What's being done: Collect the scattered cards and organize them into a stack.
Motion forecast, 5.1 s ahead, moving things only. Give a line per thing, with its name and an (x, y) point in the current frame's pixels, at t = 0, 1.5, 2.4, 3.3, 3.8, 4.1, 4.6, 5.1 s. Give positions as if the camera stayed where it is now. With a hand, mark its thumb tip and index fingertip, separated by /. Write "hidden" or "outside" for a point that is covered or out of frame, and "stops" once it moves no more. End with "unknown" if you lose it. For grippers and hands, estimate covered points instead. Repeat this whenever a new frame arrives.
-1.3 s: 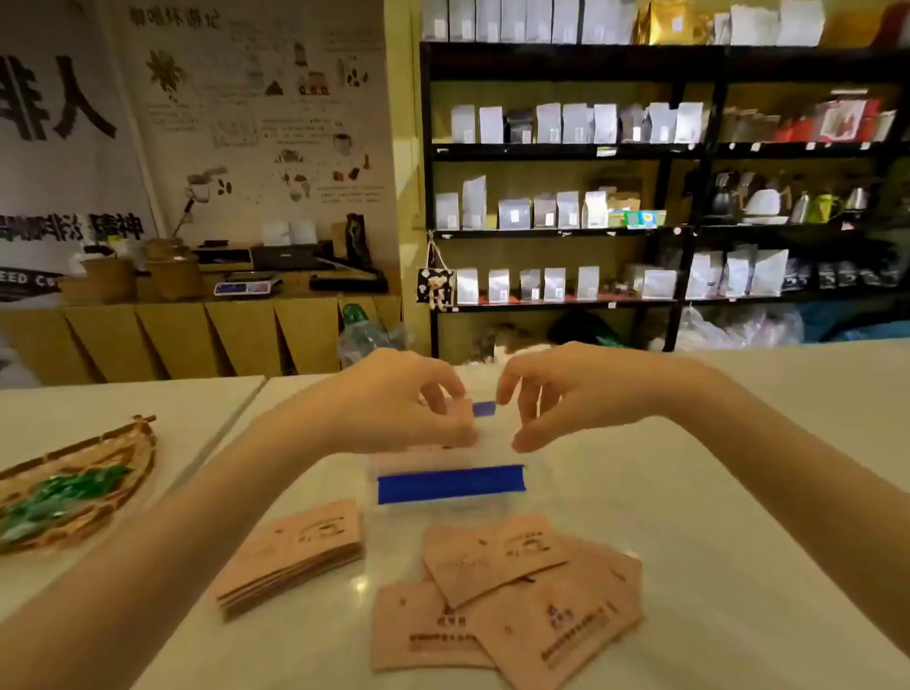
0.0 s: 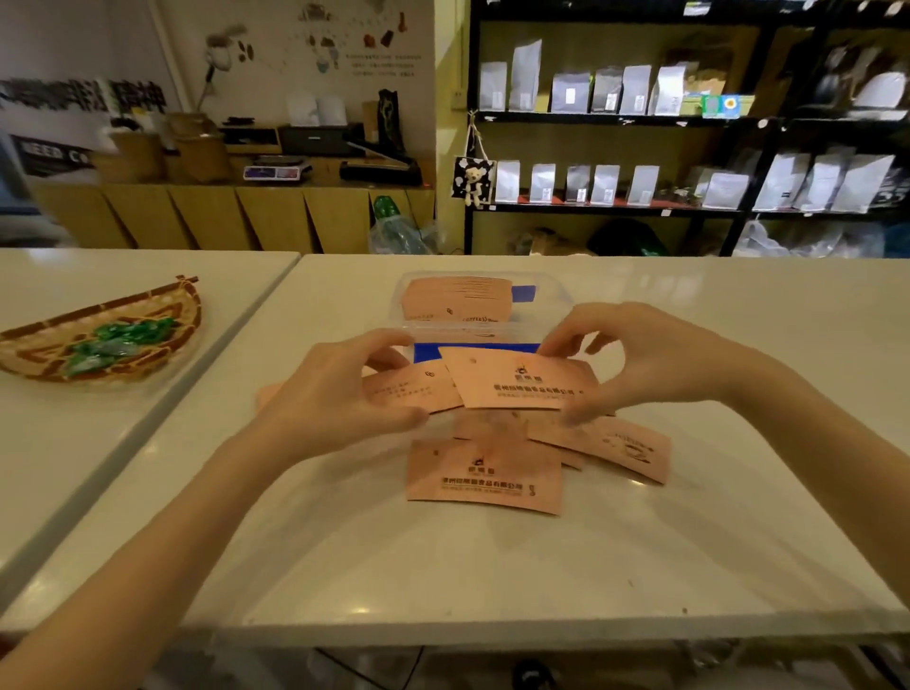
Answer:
brown card with company logo: (519, 380) (336, 380) (336, 380) hidden hidden hidden hidden hidden
brown card with company logo: (483, 474) (483, 474) (503, 457) (345, 394) (256, 394) (251, 390) (241, 404) hidden
brown card with coffee cup print: (604, 441) (604, 441) (600, 429) (440, 355) (337, 374) (338, 375) (320, 384) (339, 381)
left hand: (432, 413)/(422, 331) (392, 401)/(397, 335) (518, 503)/(524, 429) (368, 433)/(366, 359) (294, 414)/(292, 367) (290, 432)/(288, 364) (285, 438)/(274, 370) (376, 408)/(366, 334)
right hand: (550, 416)/(527, 358) (409, 390)/(397, 334) (607, 462)/(602, 393) (450, 389)/(434, 315) (346, 395)/(338, 347) (346, 397)/(338, 351) (330, 407)/(324, 359) (433, 376)/(423, 324)

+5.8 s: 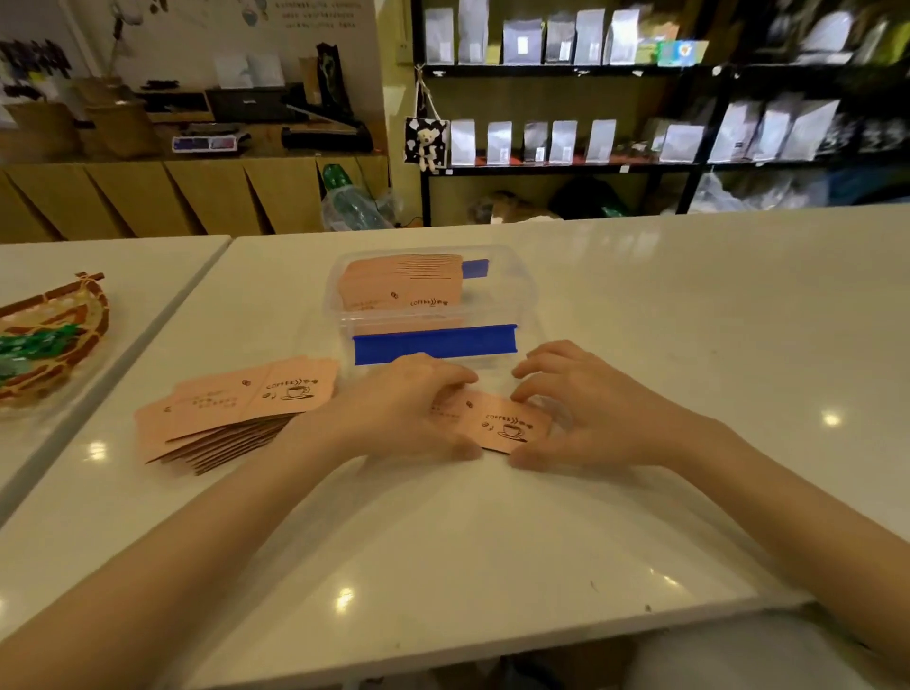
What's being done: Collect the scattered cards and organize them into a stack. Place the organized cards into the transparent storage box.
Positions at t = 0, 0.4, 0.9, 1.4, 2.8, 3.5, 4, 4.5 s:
stack of brown paper cards: (235, 427) (235, 427) (235, 427) (235, 427) (237, 416) (433, 394) (444, 403) (453, 401)
brown card with coffee cup print: (481, 418) (464, 393) (273, 360) (211, 405) hidden hidden hidden hidden
left hand: (490, 445)/(490, 369) (472, 423)/(467, 338) (280, 397)/(255, 283) (210, 432)/(178, 338) (225, 434)/(213, 396) (410, 425)/(416, 367) (412, 446)/(416, 372) (445, 455)/(424, 359)
right hand: (502, 457)/(499, 395) (495, 429)/(481, 359) (314, 385)/(302, 316) (253, 418)/(237, 365) (272, 420)/(271, 385) (452, 438)/(458, 361) (486, 453)/(477, 365) (482, 457)/(488, 359)

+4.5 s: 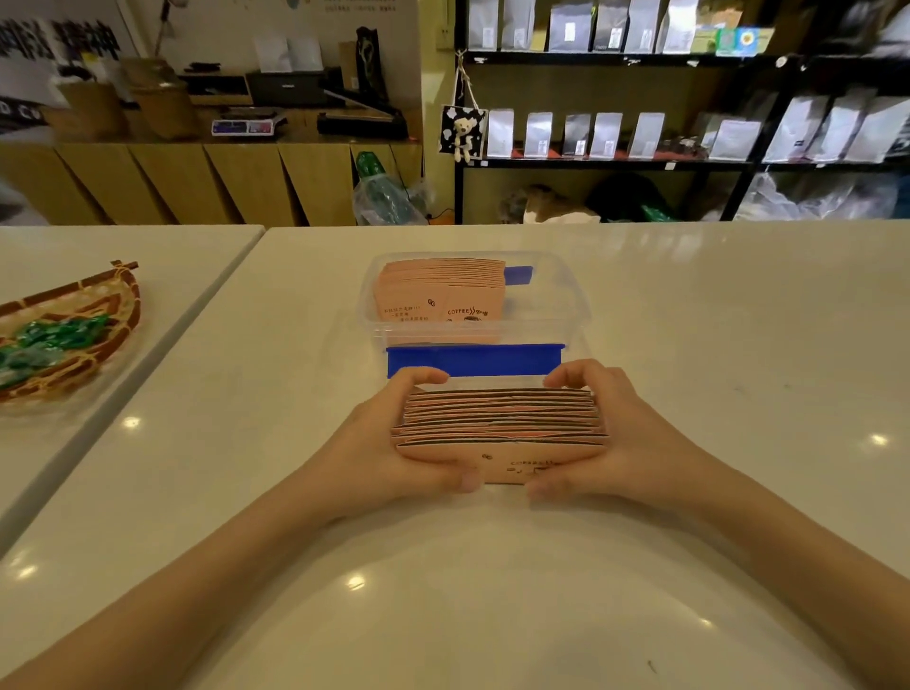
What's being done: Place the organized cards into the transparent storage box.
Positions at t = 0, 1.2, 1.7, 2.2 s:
stack of brown paper cards: (499, 432) (498, 408) (445, 258) (446, 300)
left hand: (487, 492)/(466, 379) (494, 462)/(497, 373) (427, 276)/(426, 233) (423, 313)/(427, 283)
right hand: (527, 496)/(538, 384) (537, 451)/(533, 389) (480, 272)/(485, 247) (473, 312)/(466, 299)

